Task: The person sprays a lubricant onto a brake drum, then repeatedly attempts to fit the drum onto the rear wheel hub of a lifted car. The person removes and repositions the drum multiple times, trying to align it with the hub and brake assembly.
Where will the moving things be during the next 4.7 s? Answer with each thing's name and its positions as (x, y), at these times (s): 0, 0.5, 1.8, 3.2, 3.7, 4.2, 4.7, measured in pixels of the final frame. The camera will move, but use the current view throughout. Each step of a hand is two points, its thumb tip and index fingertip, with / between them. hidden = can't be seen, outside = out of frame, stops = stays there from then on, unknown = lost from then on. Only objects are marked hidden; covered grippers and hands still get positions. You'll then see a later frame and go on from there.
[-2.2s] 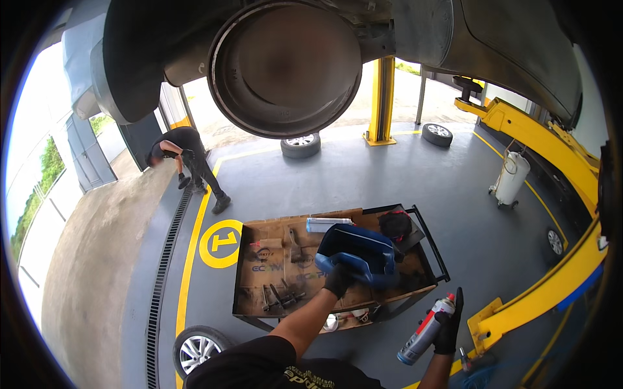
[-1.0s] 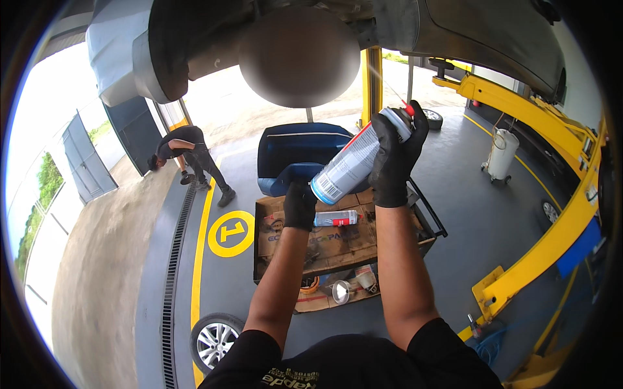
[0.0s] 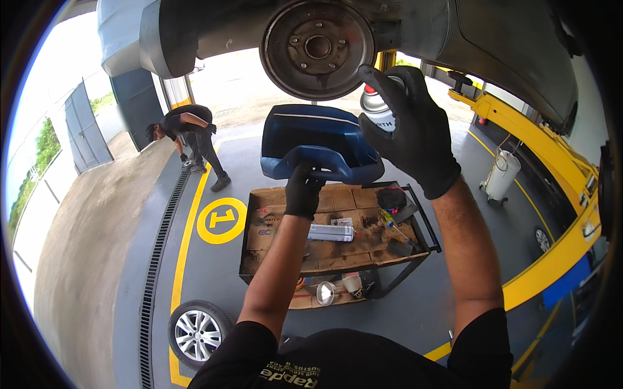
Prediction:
blue plastic catch pan: (319, 143) (328, 145) (326, 140) (281, 141) (329, 139) (336, 139) (337, 138)
aerosol spray can with red nozzle: (382, 109) (305, 29) (374, 98) hidden (370, 106) (389, 106) (387, 110)
left hand: (321, 176)/(317, 166) (316, 163)/(319, 161) (310, 160)/(312, 157) (310, 157)/(314, 156) (317, 157)/(319, 155) stops
right hand: (367, 122)/(364, 71) (333, 32)/outside (336, 72)/(339, 26) (299, 50)/(302, 23) (317, 55)/(323, 31) (336, 71)/(337, 31) (343, 78)/(347, 38)

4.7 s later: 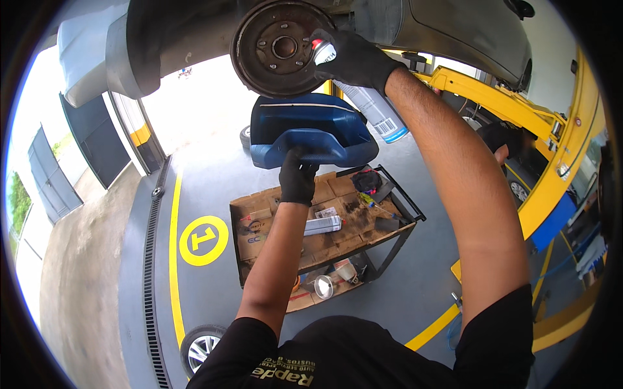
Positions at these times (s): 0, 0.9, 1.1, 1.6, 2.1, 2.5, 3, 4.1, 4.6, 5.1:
blue plastic catch pan: (311, 130) (308, 133) (308, 140) (319, 157) (306, 160) (306, 158) (313, 159) (317, 216) stops
aerosol spray can with red nozzle: (362, 94) (409, 170) (407, 224) (376, 209) (371, 214) stops
red and blue packaged tube: (322, 226) (322, 226) (322, 226) (322, 226) (322, 226) (320, 226) (312, 232) (354, 184) (351, 194) (351, 194)
left hand: (296, 149)/(299, 146) (304, 160)/(301, 153) (294, 158)/(296, 155) (303, 185)/(304, 182) (299, 190)/(300, 187) (295, 189)/(298, 184) (291, 181)/(296, 179) (321, 242)/(323, 239) (238, 199)/(237, 196) (236, 35)/(237, 34)
right hand: (316, 72)/(315, 34) (392, 149)/(403, 114) (405, 206)/(423, 185) (368, 208)/(383, 189) (379, 199)/(384, 187) (325, 226)/(322, 214) (322, 244)/(324, 226) (366, 187)/(368, 172) (413, 171)/(414, 163) (333, 32)/(332, 23)

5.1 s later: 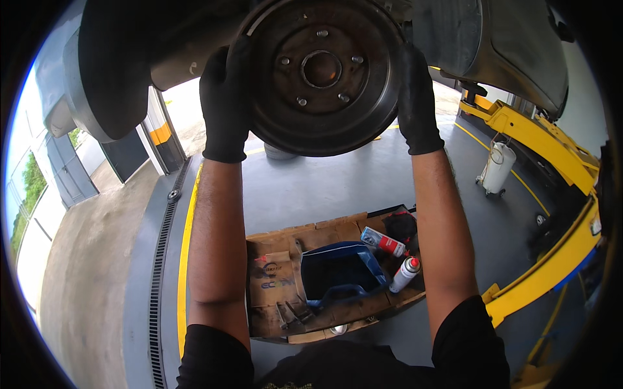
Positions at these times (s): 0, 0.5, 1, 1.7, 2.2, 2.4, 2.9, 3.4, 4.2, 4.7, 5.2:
black metal brake drum: (321, 71) (319, 71) (319, 71) (321, 70) (334, 84) (349, 133) (316, 239) (253, 282) (251, 284) (248, 292) (253, 289)
left hand: (240, 45)/(245, 43) (228, 55)/(244, 59) (243, 38)/(247, 41) (272, 12)/(256, 7) (288, 49)/(266, 28) (262, 140)/(256, 124) (240, 243)/(248, 238) (218, 277)/(223, 271) (230, 262)/(234, 263) (230, 272)/(234, 271) (240, 269)/(243, 268)
right hand: (399, 52)/(393, 36) (400, 43)/(385, 31) (392, 57)/(389, 43) (406, 57)/(395, 47) (429, 72)/(423, 61) (421, 131)/(429, 114) (377, 238)/(386, 214) (258, 294)/(263, 274) (233, 315)/(226, 308) (258, 323)/(250, 292) (258, 321)/(250, 291)

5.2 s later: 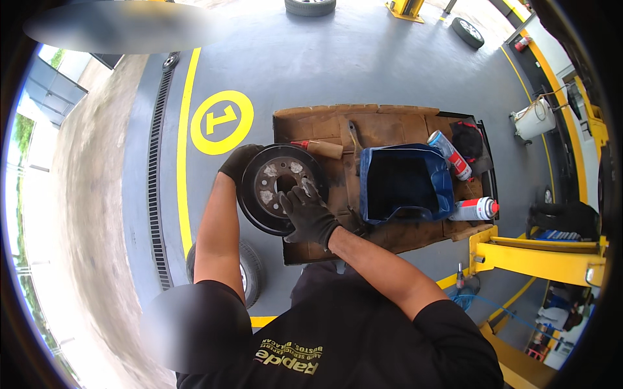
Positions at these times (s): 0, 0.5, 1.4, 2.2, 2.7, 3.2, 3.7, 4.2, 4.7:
black metal brake drum: (282, 188) (275, 187) (287, 195) (287, 200) (283, 205) (329, 226) stops
left hand: (262, 156)/(266, 155) (234, 150)/(248, 154) (292, 253)/(269, 249) (315, 226)/(304, 217) (318, 205)/(302, 188) (410, 128)/(411, 67) unknown
right hand: (290, 237)/(282, 194) (377, 241)/(381, 221) (470, 197)/(473, 194) (539, 204)/(544, 194) unknown

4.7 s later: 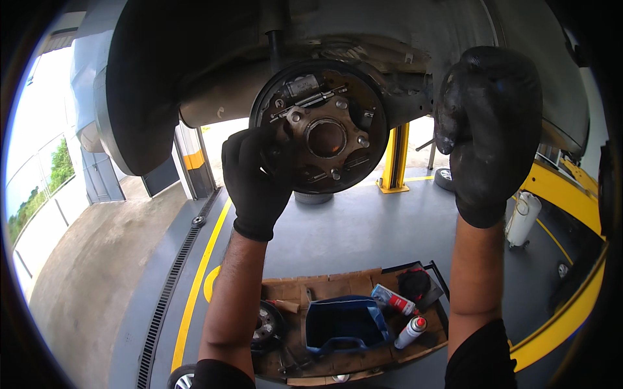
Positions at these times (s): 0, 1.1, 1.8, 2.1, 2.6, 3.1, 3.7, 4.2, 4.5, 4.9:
blue-handled screwdriver: (435, 139) hidden (229, 138) (231, 123) (223, 129) (228, 130) (232, 121) (233, 113) (220, 116) (211, 125)
left hand: (288, 145)/(276, 128) (298, 135)/(285, 114) (273, 118)/(249, 106) (281, 120)/(259, 105) (276, 118)/(257, 102) (277, 119)/(260, 103) (280, 119)/(263, 103) (284, 120)/(268, 105) (287, 126)/(271, 110) (288, 132)/(272, 117)
right hand: (477, 92)/(473, 50) (262, 42)/(280, 45) (199, 140)/(221, 116) (201, 124)/(225, 102) (200, 125)/(220, 111) (207, 119)/(225, 113) (210, 106)/(230, 102) (211, 94)/(238, 103) (203, 99)/(228, 103) (197, 106)/(222, 105)

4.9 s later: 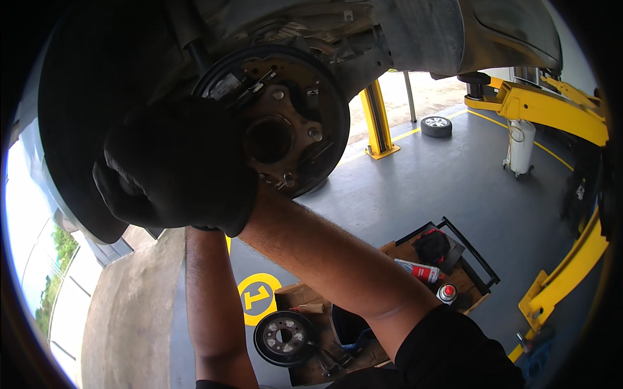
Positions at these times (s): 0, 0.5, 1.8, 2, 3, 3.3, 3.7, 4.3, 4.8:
black metal brake drum: (284, 337) (284, 337) (284, 337) (284, 337) (290, 336) (286, 337) (265, 333) (258, 171) (267, 129)
blue-handled screwdriver: (131, 185) hidden (475, 273) hidden hidden hidden hidden hidden hidden
right hand: (112, 171)/(133, 159) (112, 182)/(131, 164) (489, 259)/(490, 255) (473, 286)/(475, 285) (312, 317)/(320, 320) (311, 314)/(323, 318) (310, 319)/(314, 313) (365, 88)/(378, 75) (345, 64)/(329, 72)

